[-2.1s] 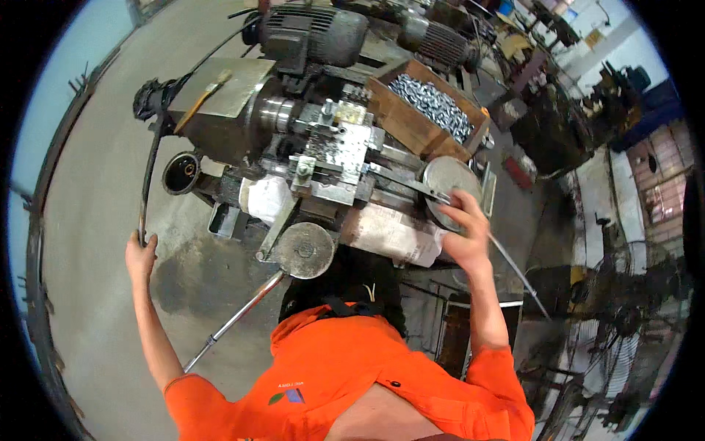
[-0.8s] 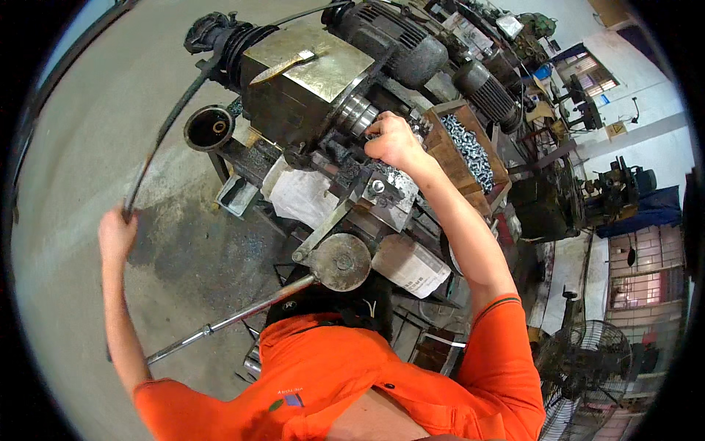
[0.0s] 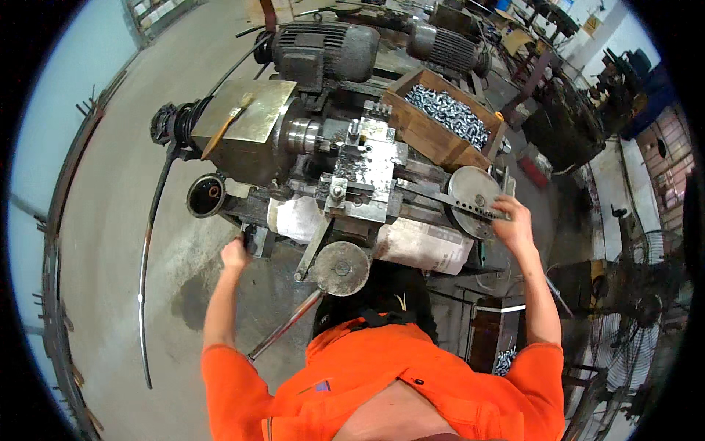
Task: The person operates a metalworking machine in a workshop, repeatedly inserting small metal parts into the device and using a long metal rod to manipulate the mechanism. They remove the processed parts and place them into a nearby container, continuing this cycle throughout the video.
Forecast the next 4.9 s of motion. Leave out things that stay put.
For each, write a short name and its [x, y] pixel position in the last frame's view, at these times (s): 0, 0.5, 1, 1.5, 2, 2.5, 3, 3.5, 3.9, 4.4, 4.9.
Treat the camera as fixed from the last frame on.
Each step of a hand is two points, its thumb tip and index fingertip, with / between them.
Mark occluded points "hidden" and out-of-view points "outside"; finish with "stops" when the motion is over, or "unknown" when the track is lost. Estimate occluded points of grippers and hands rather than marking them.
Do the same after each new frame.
long curved metal clamping lever: [149, 237] [149, 237] [149, 237] [149, 237] [149, 237] [149, 237] [157, 239] [170, 221] [167, 215] [167, 189] [163, 205]
steel feed lever with large disc: [554, 290] [523, 275] [479, 297] [518, 275] [546, 277] stops
small silver metal elbow fitting: [326, 143] [326, 143] [326, 143] [326, 143] [326, 143] [326, 143] [312, 141] [418, 141] hidden hidden hidden
left hand: [245, 248]/[243, 238] [223, 270]/[220, 263] [227, 284]/[224, 277] [230, 253]/[225, 246] [254, 232]/[245, 242] [244, 241]/[236, 239] [165, 268]/[155, 276] [181, 263]/[178, 263] [173, 251]/[171, 256] [170, 233]/[161, 231] [165, 237]/[160, 242]
right hand: [499, 224]/[496, 207] [530, 304]/[534, 298] [465, 346]/[468, 342] [528, 308]/[536, 298] [498, 304]/[502, 292] [464, 219]/[463, 197] [325, 162]/[323, 157] [431, 163]/[433, 153] [517, 208]/[522, 188] [499, 347]/[501, 348] [484, 358]/[486, 359]

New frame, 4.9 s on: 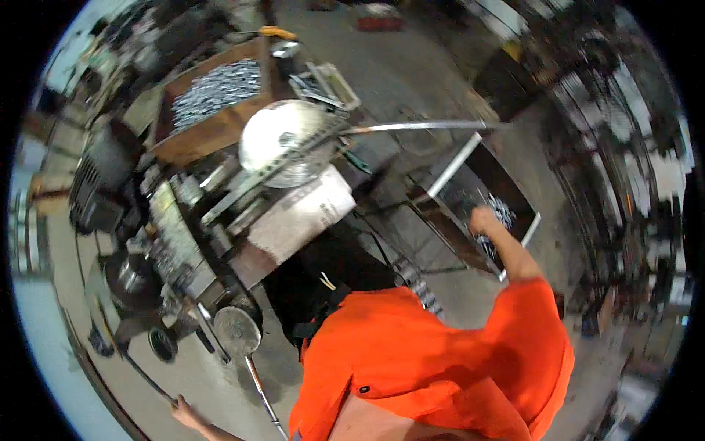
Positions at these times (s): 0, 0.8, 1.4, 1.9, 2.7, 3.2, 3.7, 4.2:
long curved metal clamping lever: [152, 384] [156, 394] [190, 435] [190, 435] [178, 400] [154, 405] [163, 409] [163, 409]
steel feed lever with large disc: [419, 126] [419, 126] [419, 126] [419, 126] [419, 126] [419, 126] [419, 126] [417, 158]
short black switch handle: hidden hidden hidden hidden hidden hidden [202, 334] [194, 347]
small silver metal elbow fitting: hidden hidden [214, 268] [204, 271] [159, 228] [155, 233] [153, 245] [153, 245]
left hand: [176, 396]/[178, 400] [182, 397]/[173, 397] [181, 310]/[208, 309] [187, 317]/[183, 311] [209, 413]/[204, 415] [173, 418]/[166, 417] [209, 344]/[204, 335] [235, 371]/[227, 363]
right hand: [473, 226]/[476, 225] [476, 178]/[478, 175] [228, 313]/[199, 316] [210, 312]/[194, 310] [162, 257]/[157, 249] [162, 265]/[147, 259] [364, 145]/[348, 129] [459, 186]/[459, 176]

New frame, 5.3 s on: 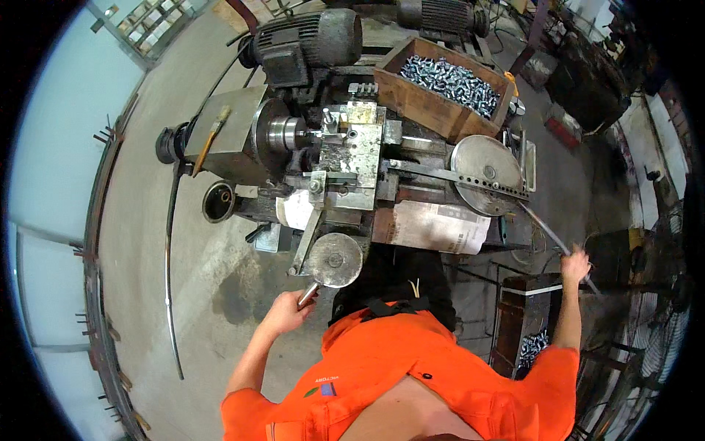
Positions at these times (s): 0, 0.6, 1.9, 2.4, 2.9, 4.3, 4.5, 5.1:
long curved metal clamping lever: [167, 248] [167, 248] [184, 237] [183, 224] [176, 215] [186, 232] [187, 250] [188, 254]
steel feed lever with large disc: [557, 241] [570, 256] [570, 256] [570, 256] [570, 256] [570, 256] [570, 256] hidden
chrome cross-slide lever with small disc: [302, 302] [283, 325] stops
small silver metal elbow fitting: [314, 135] [314, 135] [307, 132] [458, 80] hidden hidden hidden hidden
small silver metal elbow fitting: hidden hidden hidden hidden hidden [517, 232] [335, 143] [309, 131]
left hand: [313, 307]/[315, 300] [263, 233]/[252, 232] [200, 273]/[189, 282] [196, 258]/[196, 259] [186, 249]/[182, 248] [197, 256]/[190, 258] [201, 277]/[186, 268] [202, 288]/[189, 282]
right hand: [568, 259]/[576, 244] [507, 288]/[516, 271] [312, 154]/[313, 147] [455, 107]/[456, 91] [548, 286]/[549, 274] [528, 256]/[520, 252] [358, 166]/[343, 156] [311, 145]/[314, 138]

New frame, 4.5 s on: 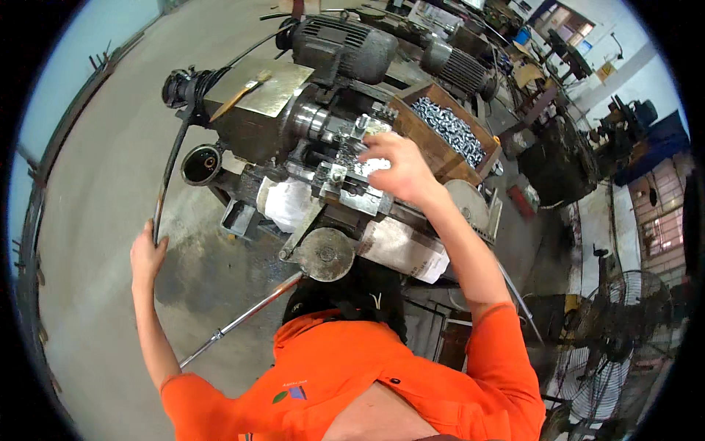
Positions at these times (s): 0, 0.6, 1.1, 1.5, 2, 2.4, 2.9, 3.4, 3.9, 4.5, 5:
long curved metal clamping lever: [161, 203] [160, 207] [123, 193] [135, 192] [135, 192] [135, 192] [135, 192] [135, 192] [135, 192] [135, 192] [162, 189]
steel feed lever with large disc: [515, 292] hidden hidden hidden [509, 283] [472, 298] [450, 304] [515, 287] [519, 294] stops
small silver metal elbow fitting: [362, 147] [329, 128] [330, 127] [334, 132] [334, 132] [334, 132] [334, 132] [334, 132] [334, 132] [327, 124] [315, 127]
left hand: [163, 237]/[150, 223] [160, 251]/[148, 240] [108, 221]/[107, 220] [175, 205]/[170, 200] [218, 219]/[219, 210] [198, 257]/[195, 247] [204, 250]/[201, 242] [222, 215]/[217, 201] [235, 220]/[225, 217] [124, 198]/[118, 198] [161, 241]/[151, 245]
right hand: [378, 173]/[366, 161] [328, 141]/[331, 136] [329, 135]/[340, 130] [406, 167]/[404, 152] [507, 288]/[513, 275] [473, 339]/[476, 335] [436, 347]/[437, 343] [493, 302]/[509, 286] [470, 306]/[473, 295] [339, 151]/[338, 142] [322, 149]/[322, 142]

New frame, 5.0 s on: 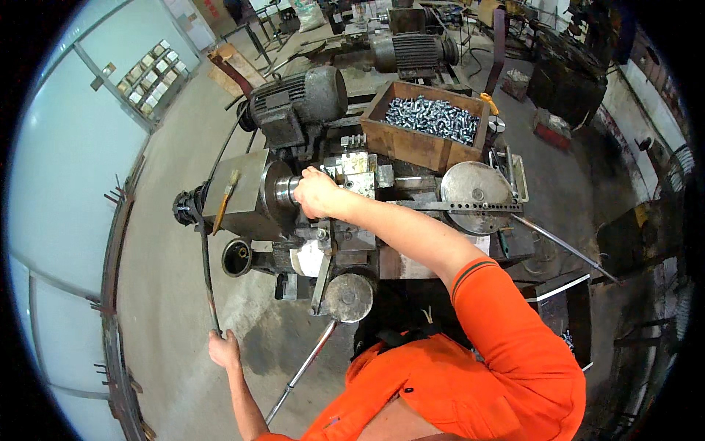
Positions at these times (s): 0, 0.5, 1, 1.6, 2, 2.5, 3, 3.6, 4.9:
long curved metal clamping lever: [209, 292] [205, 279] [214, 272] [202, 262] [195, 266] [206, 287] [193, 304] stops
small silver metal elbow fitting: [302, 191] [429, 129] hidden hidden hidden hidden hidden hidden hidden
small silver metal elbow fitting: hidden hidden hidden hidden hidden hidden [443, 237] [378, 235] [322, 182]
left hand: [226, 330]/[220, 336] [222, 316]/[221, 313] [216, 320]/[215, 315] [215, 312]/[213, 313] [207, 306]/[207, 311] [222, 319]/[210, 315] [375, 251]/[367, 250] [361, 244]/[370, 255] [214, 338]/[206, 329]
right hand: [313, 209]/[311, 202] [428, 154]/[430, 143] [560, 269]/[560, 260] [536, 334]/[537, 334] [531, 334]/[534, 334] [547, 329]/[550, 330] [462, 272]/[447, 251] [382, 274]/[362, 256] [323, 204]/[324, 194]

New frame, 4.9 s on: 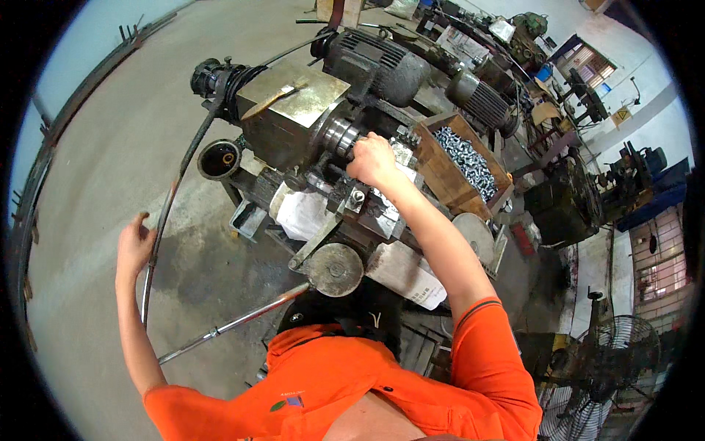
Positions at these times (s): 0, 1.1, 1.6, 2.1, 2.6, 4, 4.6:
long curved metal clamping lever: [165, 209] [165, 209] [165, 209] [165, 209] [165, 209] [165, 209] [183, 179]
steel feed lever with large disc: [514, 330] [514, 330] [503, 319] [451, 336] [447, 336] [514, 323] [514, 323]
steel lathe tool carriage: [377, 202] [377, 202] [362, 185] [352, 180] [349, 177] [402, 184] [402, 184]
short black switch handle: hidden [229, 214] [234, 211] [249, 212] [249, 212] [249, 212] hidden
small silver metal elbow fitting: [357, 147] [348, 149] [348, 149] [348, 149] [348, 149] [348, 149] [342, 142]
left hand: [153, 231]/[149, 216] [226, 221]/[220, 208] [222, 221]/[223, 211] [211, 264]/[209, 257] [217, 255]/[215, 248] [221, 199]/[218, 187] [174, 220]/[158, 213]
right hand: [356, 168]/[361, 159] [441, 211]/[442, 186] [501, 333]/[510, 322] [434, 373]/[434, 372] [434, 372]/[435, 370] [418, 210]/[421, 187] [353, 167]/[354, 161]

